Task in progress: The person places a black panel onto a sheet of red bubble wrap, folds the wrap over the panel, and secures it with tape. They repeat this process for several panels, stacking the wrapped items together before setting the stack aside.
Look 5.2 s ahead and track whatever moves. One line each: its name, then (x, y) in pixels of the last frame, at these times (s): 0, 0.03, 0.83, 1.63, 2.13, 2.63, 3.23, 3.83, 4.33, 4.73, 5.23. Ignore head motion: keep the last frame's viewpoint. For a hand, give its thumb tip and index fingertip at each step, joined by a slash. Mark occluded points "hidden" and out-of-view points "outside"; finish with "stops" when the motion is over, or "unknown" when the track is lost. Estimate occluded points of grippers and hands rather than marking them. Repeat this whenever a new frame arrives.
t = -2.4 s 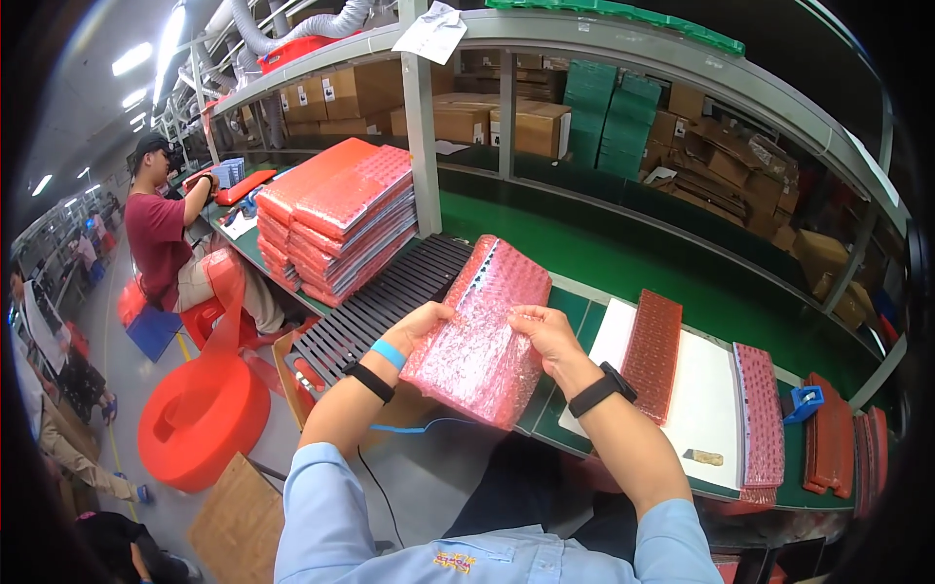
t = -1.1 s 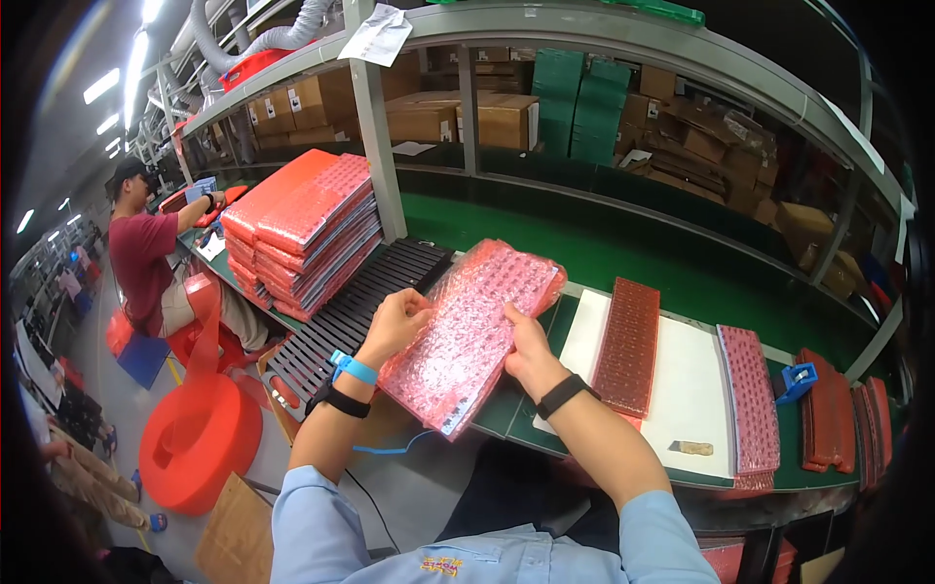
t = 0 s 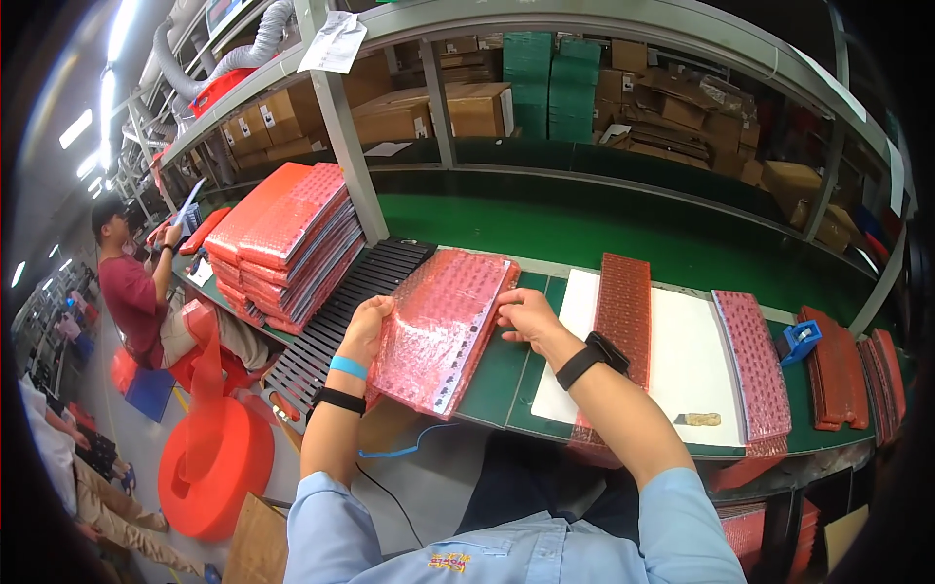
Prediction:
pale blue keyboard circuit board: (453, 333) (454, 332) (452, 330) (522, 342) (602, 400) (665, 379) (654, 300) (651, 314) (654, 317) (723, 332) (750, 373)
left hand: (392, 298)/(396, 300) (392, 298)/(396, 300) (393, 299)/(392, 294) (389, 292)/(386, 278) (573, 392)/(587, 375) (654, 365)/(665, 353) (643, 295)/(648, 286) (637, 303)/(642, 295) (640, 306)/(646, 297) (713, 326)/(718, 313) (738, 365)/(740, 362)
right hand: (501, 303)/(499, 298) (499, 307)/(497, 303) (474, 311)/(477, 314) (563, 312)/(561, 313) (643, 361)/(634, 361) (727, 412)/(722, 396) (753, 425)/(779, 397) (769, 408)/(776, 403) (783, 411)/(792, 403) (786, 426)/(789, 418) (775, 439)/(782, 432)

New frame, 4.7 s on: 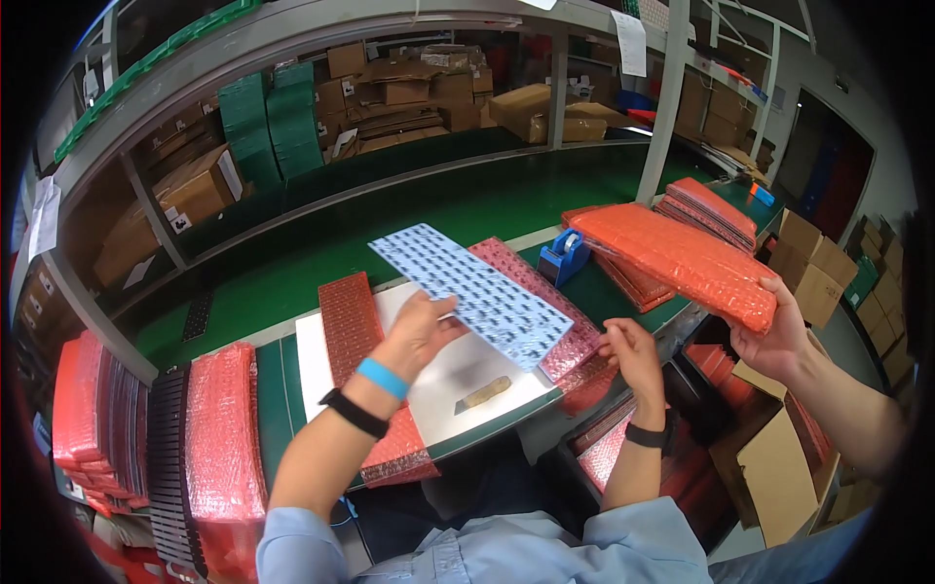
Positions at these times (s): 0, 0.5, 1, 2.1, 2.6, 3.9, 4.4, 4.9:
pale blue keyboard circuit board: (472, 293) (531, 310) (525, 308) (508, 304) stops
black perforated panel: (196, 317) (196, 317) (196, 317) (196, 317) (196, 317) (287, 253) (275, 303) (293, 360)
left hand: (450, 299)/(453, 281) (512, 310)/(516, 305) (513, 310)/(498, 327) (340, 283)/(346, 278) (261, 441)/(244, 406) (321, 390)/(312, 367) (326, 400)/(318, 381) (340, 452)/(322, 428)
right hand: (605, 333)/(605, 322) (602, 348)/(607, 336) (594, 344)/(601, 332) (622, 315)/(626, 301) (447, 367)/(438, 354) (278, 290)/(292, 269) (352, 323)/(358, 288) (356, 381)/(361, 349)

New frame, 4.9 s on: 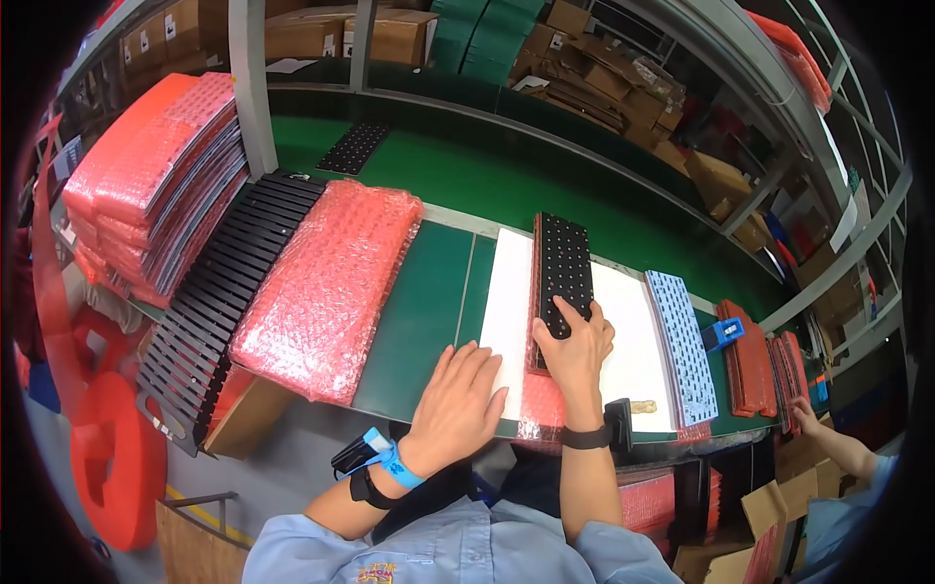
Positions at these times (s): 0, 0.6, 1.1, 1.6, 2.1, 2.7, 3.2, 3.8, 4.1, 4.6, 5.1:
stack of panels in red bubble wrap: (555, 299) (555, 299) (555, 299) (537, 294) (557, 319) (569, 311) (571, 308) (575, 286) (575, 286) (570, 289) (557, 276)
utility blade with taped handle: (640, 406) (640, 406) (640, 406) (640, 406) (640, 406) (635, 404) (641, 398) (549, 390) (637, 406) (652, 406) (652, 406)
strip of red bubble wrap: (541, 412) (541, 412) (541, 412) (541, 412) (543, 412) (542, 412) (545, 415) (542, 400) (541, 403) (510, 494) (521, 491)
left hand: (501, 391)/(496, 357) (502, 392)/(498, 359) (562, 407)/(571, 372) unknown
right hand: (538, 326)/(559, 300) (533, 326)/(559, 301) (577, 220)/(591, 203) (562, 229)/(563, 223) (602, 316)/(609, 297) (641, 406)/(646, 387) (641, 403)/(641, 393) (562, 393)/(547, 382) (642, 405)/(637, 392) (575, 383)/(576, 372) (604, 299)/(600, 299)

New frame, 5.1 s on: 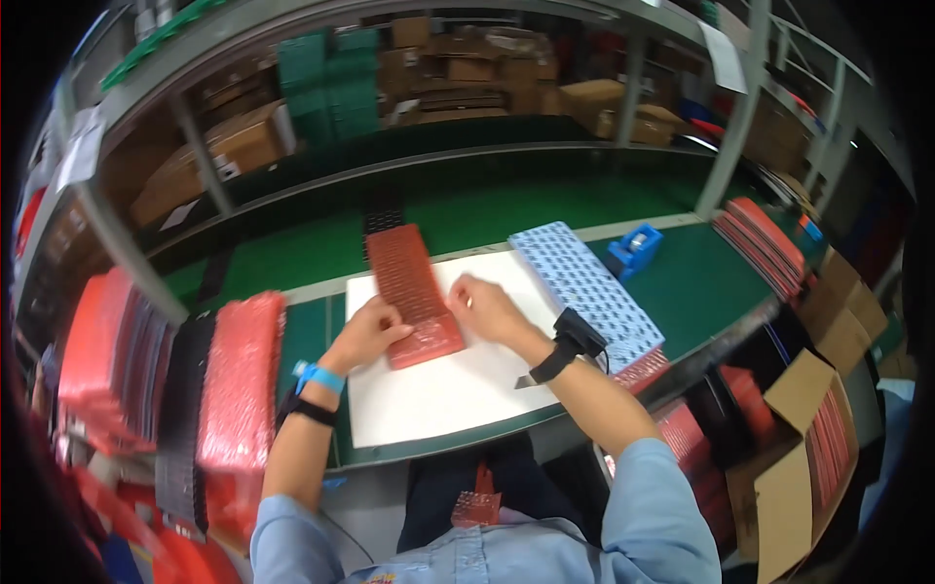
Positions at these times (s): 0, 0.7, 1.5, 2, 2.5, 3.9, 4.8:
black perforated panel: (383, 216) (383, 216) (383, 216) (383, 216) (462, 203) (221, 372) (221, 372)
right hand: (476, 288)/(476, 288) (650, 259)/(654, 260) (653, 273)/(652, 275) (435, 343)/(446, 330) (454, 220)/(476, 202) (289, 282)/(287, 272) (439, 329)/(458, 305)

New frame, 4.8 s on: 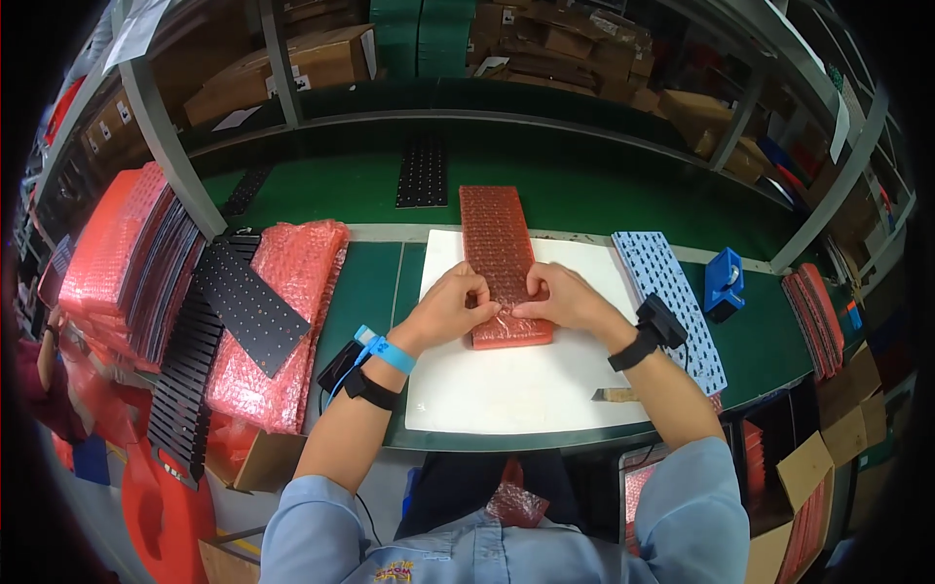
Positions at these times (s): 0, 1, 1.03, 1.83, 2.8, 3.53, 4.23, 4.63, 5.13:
black perforated panel: (422, 172) (422, 172) (422, 172) (422, 172) (422, 172) (579, 156) (244, 284) (250, 289) (283, 271)
left hand: (498, 309)/(480, 309) (500, 309)/(482, 308) (500, 309)/(483, 309) (499, 310)/(480, 310) (485, 316)/(522, 297) (518, 315)/(518, 312) (491, 321)/(526, 314) (485, 303)/(518, 280) (484, 294)/(509, 268)
right hand: (518, 314)/(544, 293) (557, 312)/(545, 286) (565, 312)/(545, 286) (567, 327)/(541, 304) (569, 198)/(568, 174) (566, 169)/(579, 168) (267, 330)/(264, 275) (271, 343)/(273, 291) (290, 320)/(299, 266)

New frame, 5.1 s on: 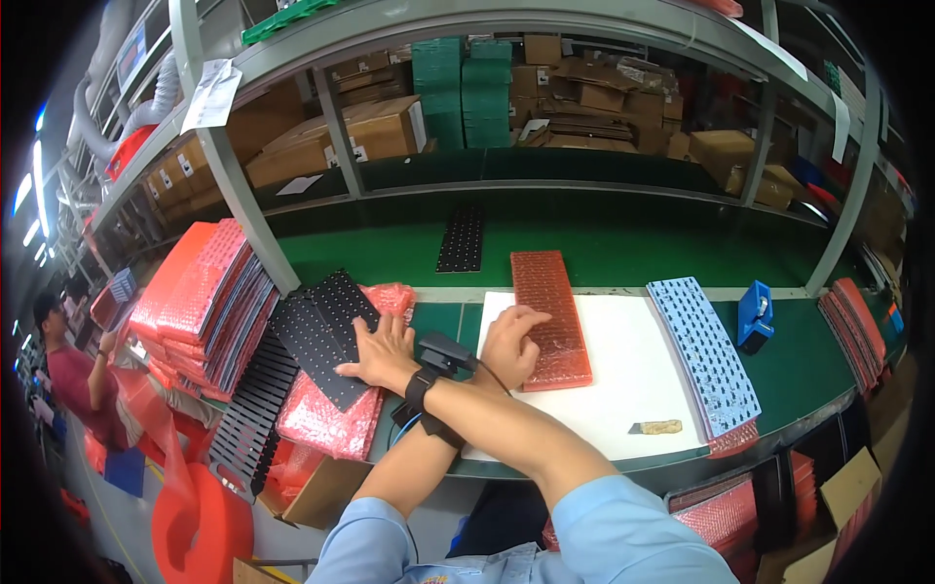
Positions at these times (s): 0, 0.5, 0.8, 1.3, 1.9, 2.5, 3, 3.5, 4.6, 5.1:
stack of panels in red bubble wrap: (548, 320) (537, 320) (546, 321) (541, 317) (538, 318) (550, 300) (560, 298) (553, 306) (826, 329) (776, 352)
black perforated panel: (462, 239) (472, 234) (489, 237) (324, 295) (261, 401) (278, 397) stops
left hand: (527, 344)/(548, 321) (488, 259)/(450, 236) (512, 256)/(467, 241) (339, 343)/(298, 320) (299, 424)/(256, 423) (336, 386)/(295, 358) (527, 298)/(535, 273) unknown
right hand: (354, 367)/(363, 322) (516, 334)/(545, 286) (528, 336)/(556, 290) (544, 329)/(570, 296) (535, 334)/(563, 298) (530, 298)/(553, 275) (564, 319)/(561, 276) (568, 313)/(558, 284) (840, 334)/(824, 314) (796, 341)/(788, 336)

